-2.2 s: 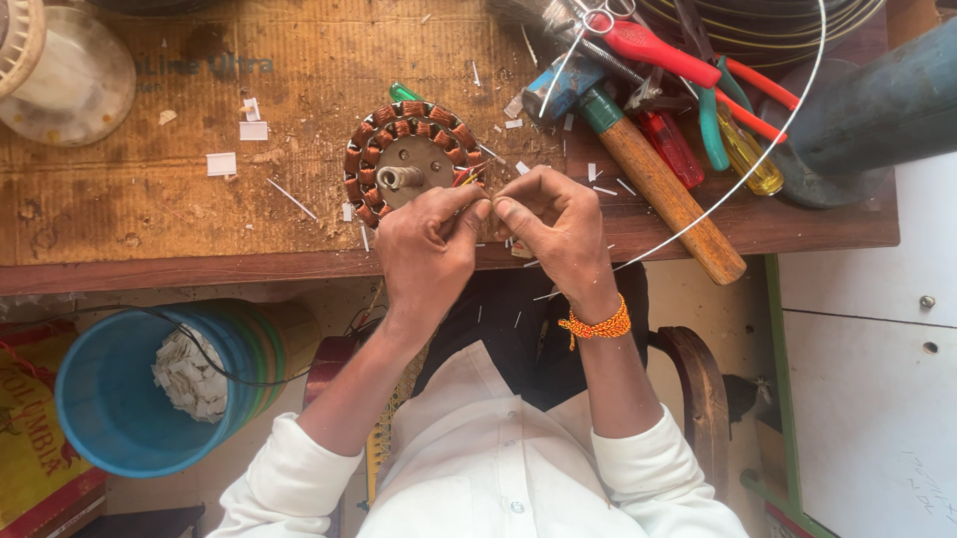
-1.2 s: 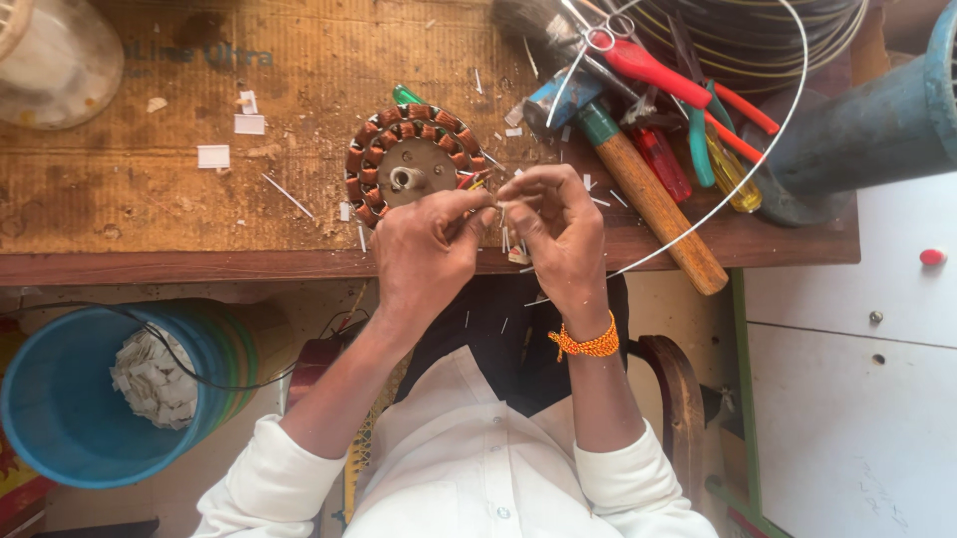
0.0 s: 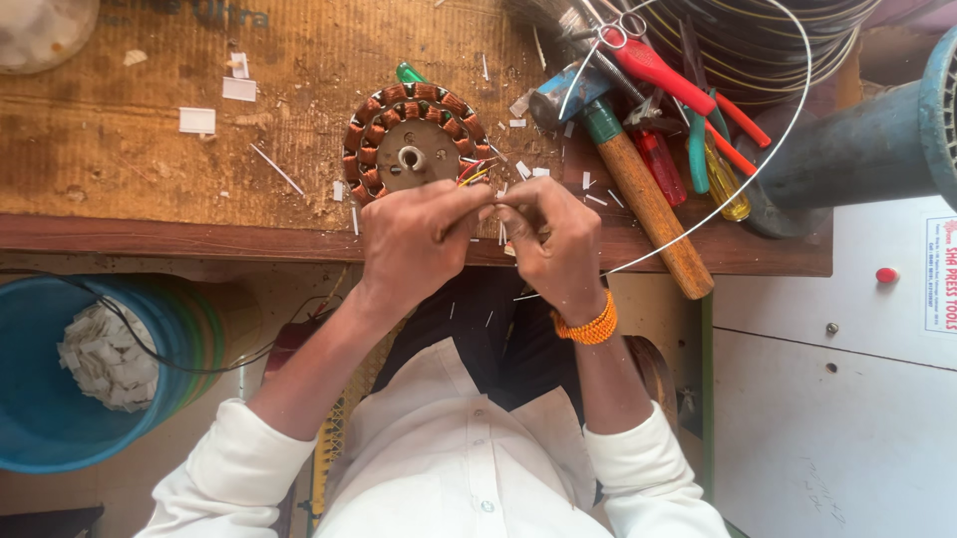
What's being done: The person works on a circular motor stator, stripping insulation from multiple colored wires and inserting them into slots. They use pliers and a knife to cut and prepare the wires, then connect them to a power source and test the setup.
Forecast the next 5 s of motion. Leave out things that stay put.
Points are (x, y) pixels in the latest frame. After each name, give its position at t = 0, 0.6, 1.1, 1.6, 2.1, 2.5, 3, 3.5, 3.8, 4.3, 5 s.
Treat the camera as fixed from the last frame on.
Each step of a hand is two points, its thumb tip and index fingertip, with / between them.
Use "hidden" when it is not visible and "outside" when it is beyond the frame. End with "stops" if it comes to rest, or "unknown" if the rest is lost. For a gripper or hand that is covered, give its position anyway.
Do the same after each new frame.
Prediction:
red, yellow and blue lead wires: (476, 175) (477, 173) (470, 186) (465, 184) (465, 185) (470, 180) (469, 187) (465, 190) (464, 193) (459, 187) (466, 201)
left hand: (484, 204)/(493, 188) (483, 213)/(490, 195) (468, 225)/(483, 207) (467, 223)/(477, 203) (472, 221)/(477, 207) (465, 221)/(480, 202) (471, 223)/(476, 208) (458, 232)/(471, 211) (468, 235)/(472, 218) (462, 224)/(474, 205) (458, 236)/(463, 225)
right hand: (496, 201)/(508, 197) (501, 213)/(508, 199) (511, 207)/(510, 214) (493, 214)/(495, 210) (493, 225)/(493, 206) (510, 208)/(497, 227) (489, 221)/(489, 205) (485, 229)/(490, 207) (498, 239)/(492, 220) (500, 225)/(498, 242) (490, 243)/(483, 227)

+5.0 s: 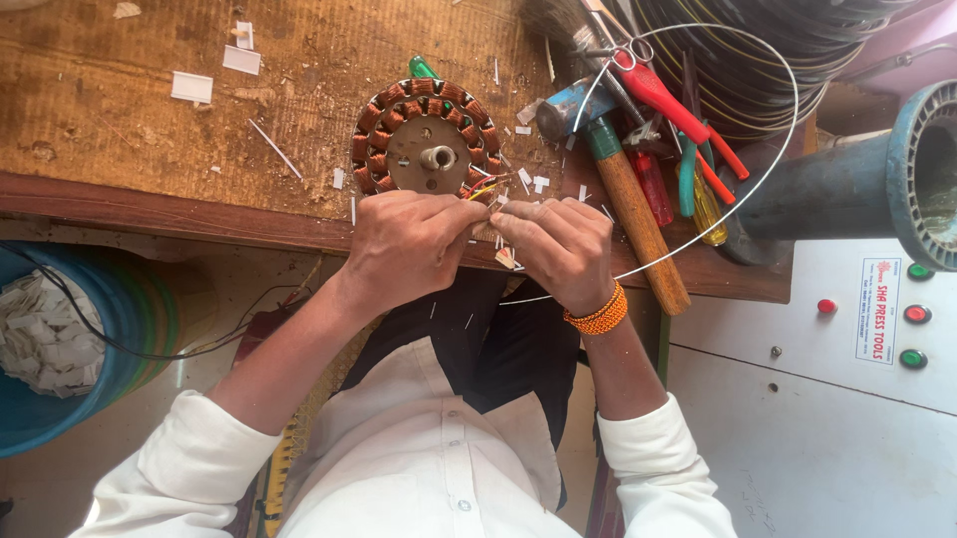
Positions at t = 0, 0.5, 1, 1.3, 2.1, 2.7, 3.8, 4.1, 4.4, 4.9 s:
copper-wound motor stator: (426, 148) (428, 141) (445, 135) (429, 133) (444, 126) (455, 122) (459, 134) (449, 134) stops
red, yellow and blue lead wires: (483, 190) (483, 183) (501, 175) (490, 168) (499, 160) (497, 167) (506, 167) (506, 175) (494, 168) (489, 167)
metal scissors: (618, 39) (618, 39) (618, 39) (611, 1) (810, 148) (483, 260) (552, 279) (520, 298) (514, 301) (493, 264)
left hand: (471, 224)/(479, 214) (472, 220)/(483, 210) (496, 209)/(507, 194) (484, 203)/(494, 189) (501, 209)/(515, 196) (490, 213)/(507, 196) (508, 184)/(520, 166) (501, 186)/(520, 149) (495, 182)/(508, 132) (502, 196)/(516, 182)
right hand: (501, 234)/(499, 217) (522, 202)/(512, 235) (704, 22)/(701, 46) (625, 36)/(643, 5) (767, 211)/(766, 174) (450, 333)/(484, 284) (480, 362)/(506, 308) (471, 367)/(498, 322) (468, 372)/(491, 333) (458, 349)/(488, 313)

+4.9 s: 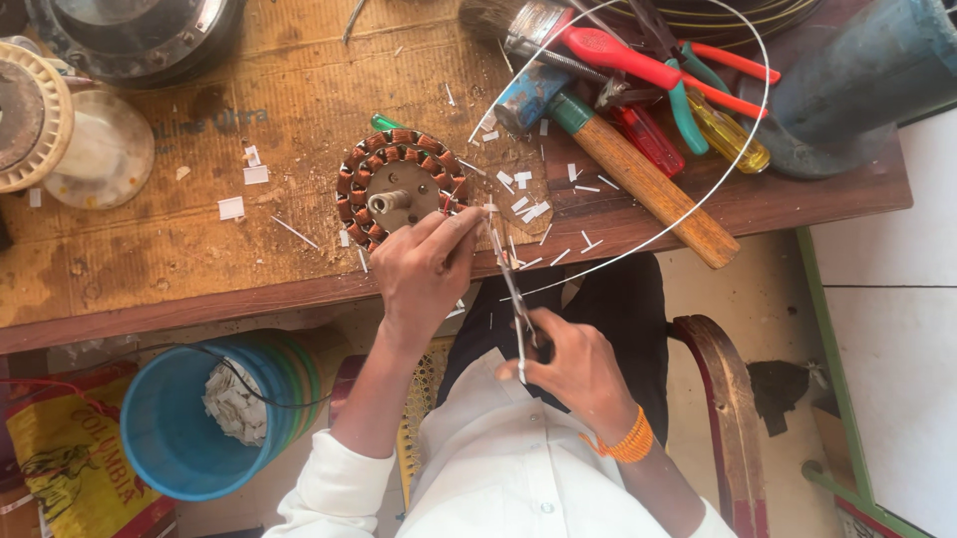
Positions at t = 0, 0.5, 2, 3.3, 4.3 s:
copper-wound motor stator: (402, 193) (401, 192) (386, 205) (356, 233) (356, 233)
red, yellow and blue lead wires: (450, 207) (450, 206) hidden (419, 261) hidden
metal scissors: (511, 284) (502, 269) (515, 224) (646, 220) hidden
left hand: (476, 227)/(480, 211) (476, 232)/(477, 217) (457, 212)/(453, 194) (428, 215)/(432, 187) (387, 3)/outside
right hand: (497, 372)/(527, 330) (481, 342)/(519, 312) (519, 318)/(541, 246) (600, 289)/(645, 251) (574, 339)/(555, 326)

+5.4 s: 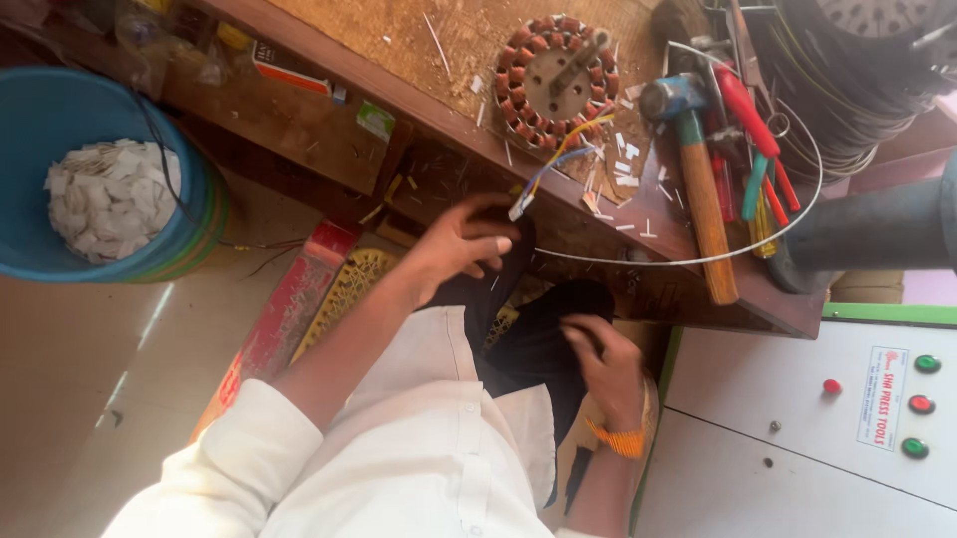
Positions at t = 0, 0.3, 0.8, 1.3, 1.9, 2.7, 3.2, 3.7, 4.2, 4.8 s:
copper-wound motor stator: (556, 84) (556, 84) (556, 84) (556, 84) (556, 159) (593, 176) (548, 193) stops
red, yellow and blue lead wires: (555, 158) (555, 158) (555, 158) (555, 158) (542, 205) (567, 193) (614, 249) (620, 190) (618, 207) (652, 204)
left hand: (499, 250)/(494, 207) (478, 269)/(484, 269) (470, 283)/(476, 271) (495, 313)/(505, 288) (478, 256)/(482, 238) (437, 218)/(439, 205) (473, 304)/(480, 284) (501, 288)/(514, 270) (515, 260)/(522, 238) (524, 240)/(533, 228)
right hand: (573, 337)/(577, 324) (595, 363)/(584, 361) (632, 429)/(604, 439) (652, 364)/(647, 356) (550, 155)/(543, 137) (593, 174)/(596, 165) (587, 205)/(602, 185) (528, 299)/(534, 271) (528, 254)/(511, 262) (530, 250)/(532, 235)

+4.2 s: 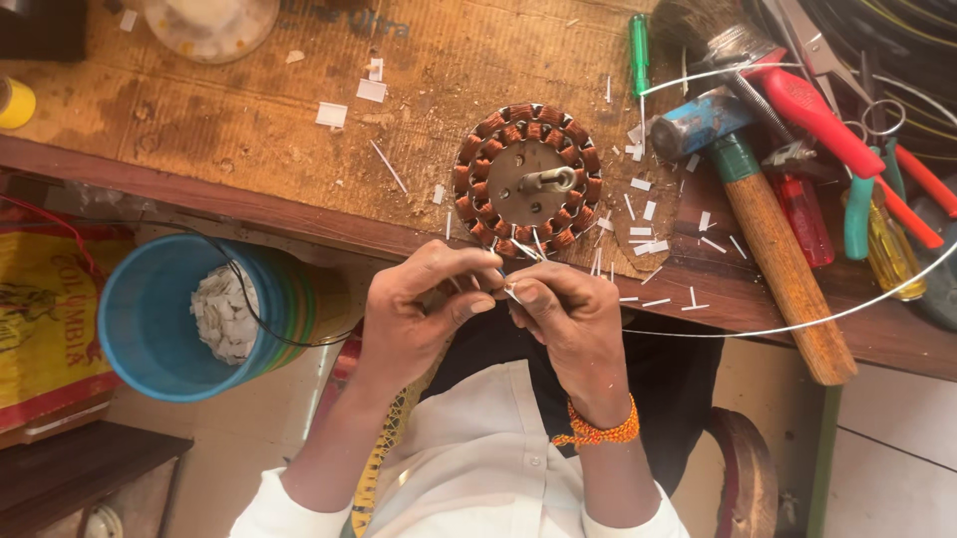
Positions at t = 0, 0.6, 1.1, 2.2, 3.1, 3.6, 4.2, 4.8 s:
red, yellow and blue lead wires: (513, 284) (538, 264) (538, 262) (519, 305) (514, 296) (511, 307) (495, 314) (520, 312)
left hand: (494, 301)/(493, 272) (502, 271)/(505, 256) (491, 277)/(511, 252) (482, 325)/(483, 297) (476, 338)/(481, 352) (482, 299)/(500, 332) (486, 308)/(495, 323) (499, 322)/(496, 331)
right hand: (518, 284)/(507, 291) (513, 283)/(517, 258) (518, 268)/(520, 289) (503, 325)/(505, 307) (507, 321)/(518, 302) (502, 314)/(505, 301) (495, 322)/(488, 301) (505, 318)/(503, 307)

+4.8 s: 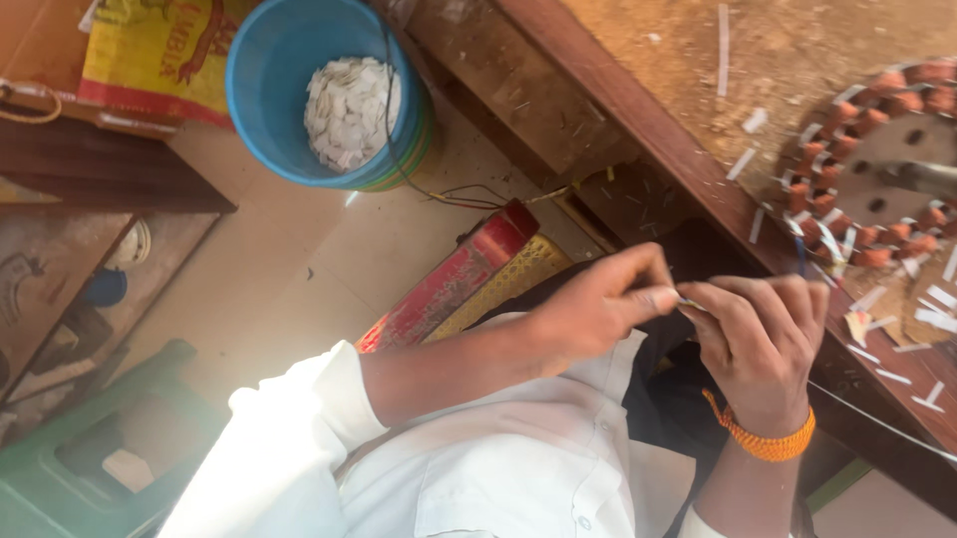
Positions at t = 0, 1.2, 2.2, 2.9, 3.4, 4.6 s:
red, yellow and blue lead wires: (695, 299) (803, 320) stops
red and yellow test lead with clip: (546, 194) (531, 210) (607, 441) outside outside (817, 337)
left hand: (672, 296)/(659, 302) (505, 218)/(487, 227) (458, 410)/(461, 397) (717, 530)/(697, 486) outside (781, 404)/(882, 358)
right hand: (681, 296)/(693, 285) (857, 512)/(798, 495) (531, 347)/(533, 287) outside outside outside

